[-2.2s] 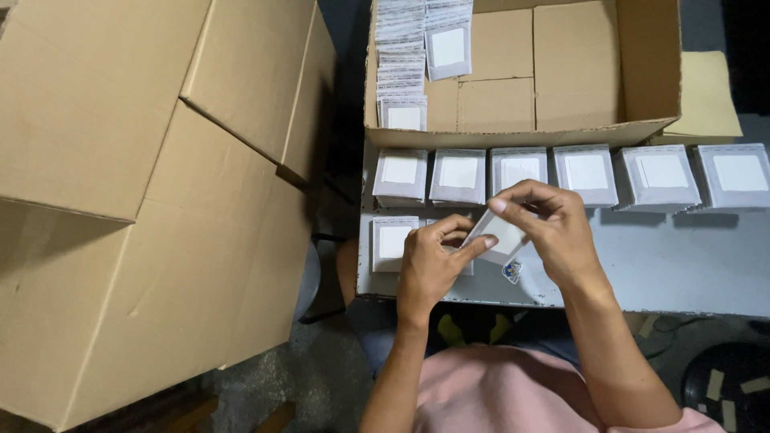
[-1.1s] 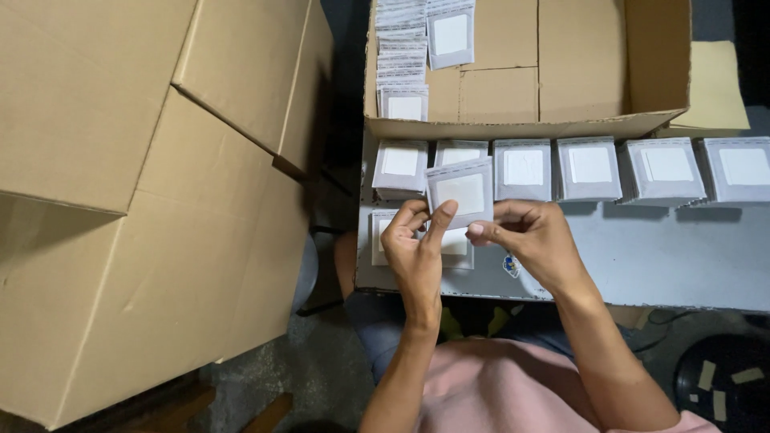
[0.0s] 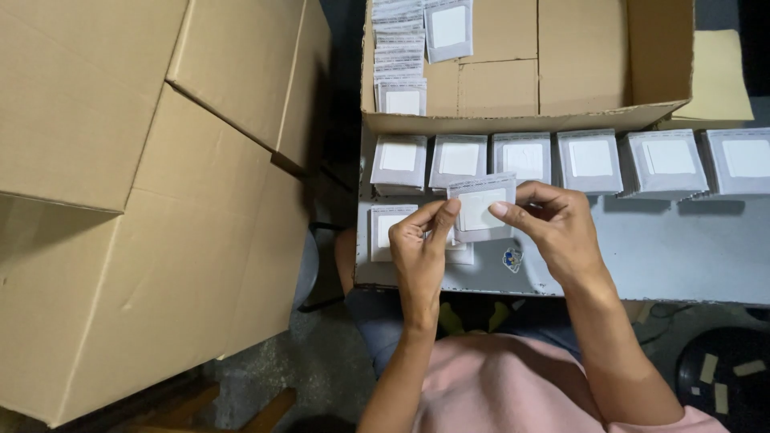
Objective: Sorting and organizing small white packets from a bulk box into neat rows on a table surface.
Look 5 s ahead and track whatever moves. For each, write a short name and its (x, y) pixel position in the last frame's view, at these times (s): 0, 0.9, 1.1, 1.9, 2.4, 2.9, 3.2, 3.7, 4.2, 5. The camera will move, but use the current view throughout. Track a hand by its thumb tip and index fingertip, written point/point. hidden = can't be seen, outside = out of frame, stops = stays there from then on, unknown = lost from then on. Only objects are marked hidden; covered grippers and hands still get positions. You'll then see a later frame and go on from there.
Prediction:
small white packet: (482, 208) (484, 212) (496, 204) (480, 237) (486, 252) (477, 255) (483, 251) (489, 253) (488, 254) (460, 226)
left hand: (458, 202)/(465, 213) (501, 245)/(482, 236) (503, 259)/(479, 231) (457, 222)/(446, 198) (476, 233)/(471, 226) (463, 227)/(462, 226) (479, 251)/(465, 235) (488, 257)/(477, 251) (481, 253)/(472, 257) (455, 220)/(453, 235)
right hand: (489, 205)/(493, 205) (489, 208)/(496, 209) (505, 201)/(510, 204) (491, 240)/(493, 239) (485, 243)/(499, 206) (476, 233)/(484, 202) (481, 228)/(491, 198) (476, 232)/(485, 200) (474, 239)/(479, 204) (483, 241)/(491, 201)

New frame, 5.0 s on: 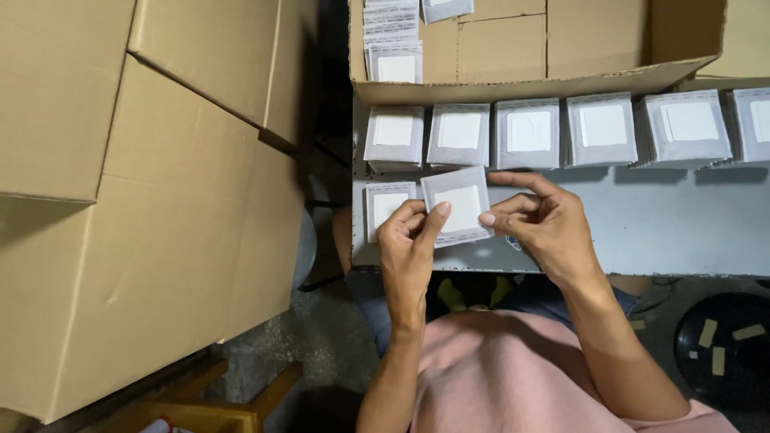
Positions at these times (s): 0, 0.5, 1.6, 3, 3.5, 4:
small white packet: (457, 207) (472, 214) (479, 229) (409, 213) (384, 211) (385, 212)
left hand: (451, 202)/(450, 217) (468, 208)/(462, 219) (470, 238)/(452, 205) (376, 225)/(373, 217) (354, 217)/(349, 210) (358, 217)/(352, 210)
right hand: (482, 221)/(491, 177) (486, 218)/(492, 183) (478, 243)/(478, 193) (414, 233)/(419, 203) (398, 229)/(398, 200) (396, 229)/(405, 210)

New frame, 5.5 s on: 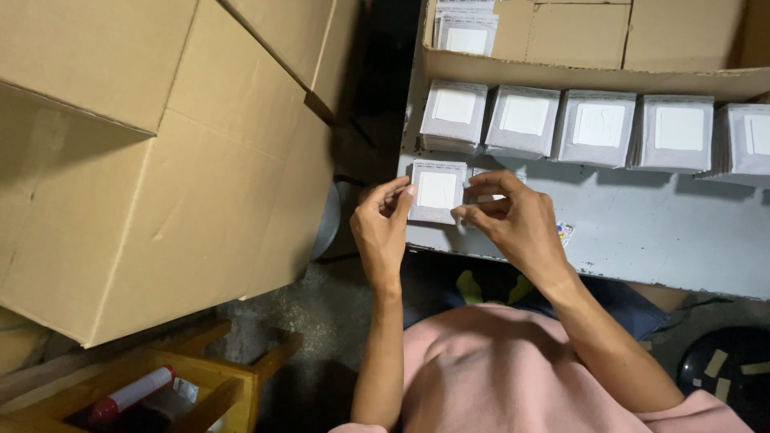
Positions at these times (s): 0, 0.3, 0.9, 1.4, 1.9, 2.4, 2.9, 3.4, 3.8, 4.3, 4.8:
small white packet: (437, 190) (462, 191) stops
small white packet: outside outside outside outside outside outside outside (644, 25) (628, 140) (618, 182) (609, 201)
left hand: (413, 187)/(408, 181) (424, 185)/(411, 173) (522, 143)/(508, 121) outside outside outside outside (629, 86)/(594, 46) (616, 186)/(588, 144) (605, 150)/(598, 154) (587, 170)/(590, 179)
right hand: (461, 214)/(470, 183) (516, 197)/(517, 188) (562, 194)/(560, 185) (658, 34)/(661, 6) outside outside outside (626, 82)/(642, 26) (638, 124)/(647, 104) (617, 151)/(613, 151) (593, 176)/(598, 165)

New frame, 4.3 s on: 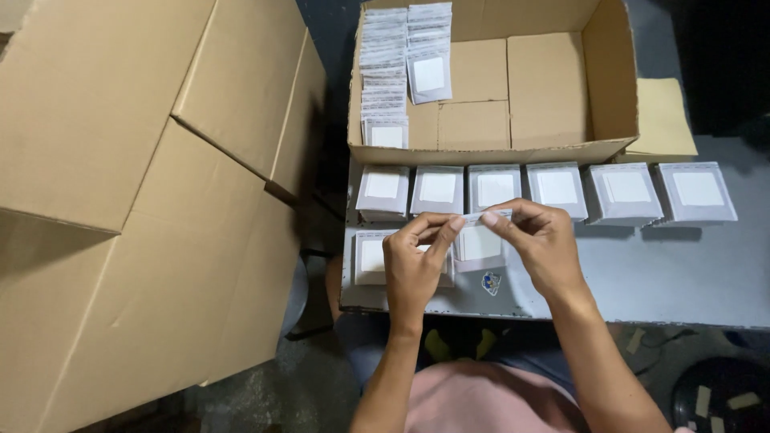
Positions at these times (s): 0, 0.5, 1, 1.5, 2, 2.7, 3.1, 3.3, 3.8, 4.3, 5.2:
small white packet: (480, 239) (474, 255) (457, 259) (455, 252) (457, 256) (472, 261) (483, 247) (485, 244) (445, 241) (445, 238) (449, 269)
left hand: (462, 218)/(463, 220) (452, 233)/(460, 239) (428, 237)/(439, 241) (455, 246)/(449, 250) (456, 247)/(448, 250) (454, 249)/(459, 263) (467, 272)/(466, 278) (462, 277)/(457, 271) (438, 260)/(431, 253) (437, 257)/(430, 254) (431, 252)/(426, 230)
right hand: (485, 216)/(484, 215) (470, 236)/(474, 227) (486, 230)/(481, 228) (474, 250)/(478, 242) (483, 252)/(484, 242) (480, 249)/(484, 247) (497, 231)/(499, 235) (498, 229)/(501, 231) (447, 271)/(455, 243) (446, 268)/(458, 243) (451, 264)/(461, 259)

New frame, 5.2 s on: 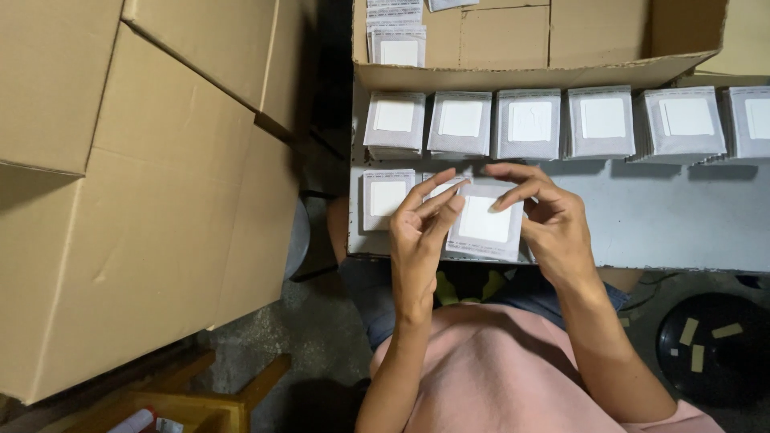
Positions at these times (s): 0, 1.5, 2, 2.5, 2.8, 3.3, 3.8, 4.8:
small white packet: (485, 219) (481, 224) (471, 218) (477, 210) (482, 207) (475, 210) (486, 214) (466, 212)
left hand: (463, 199)/(455, 172) (472, 196)/(468, 204) (456, 189)/(460, 198) (464, 199)/(452, 182) (473, 221)/(456, 193) (466, 215)/(441, 184) (476, 215)/(456, 188) (458, 220)/(428, 190)
right hand: (483, 213)/(495, 206) (482, 206)/(492, 174) (489, 205)/(495, 173) (489, 211)/(504, 165) (491, 203)/(510, 162) (473, 229)/(488, 163) (479, 214)/(491, 168) (475, 225)/(477, 203)

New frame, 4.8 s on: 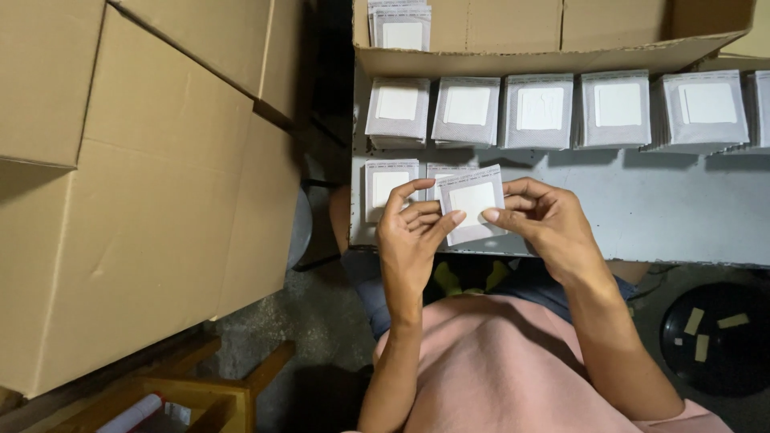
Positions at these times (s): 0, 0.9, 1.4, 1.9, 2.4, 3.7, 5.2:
small white packet: (472, 204) (384, 183) (381, 201) (382, 198) stops
left hand: (463, 213)/(432, 180) (355, 186)/(350, 174) (356, 200)/(343, 188) (358, 200)/(344, 188) (351, 196)/(342, 187) (357, 157)/(349, 147) outside
right hand: (481, 218)/(484, 194) (409, 188)/(421, 160) (397, 209)/(409, 189) (398, 202)/(411, 185) (411, 198)/(420, 180) (462, 169)/(470, 151) outside

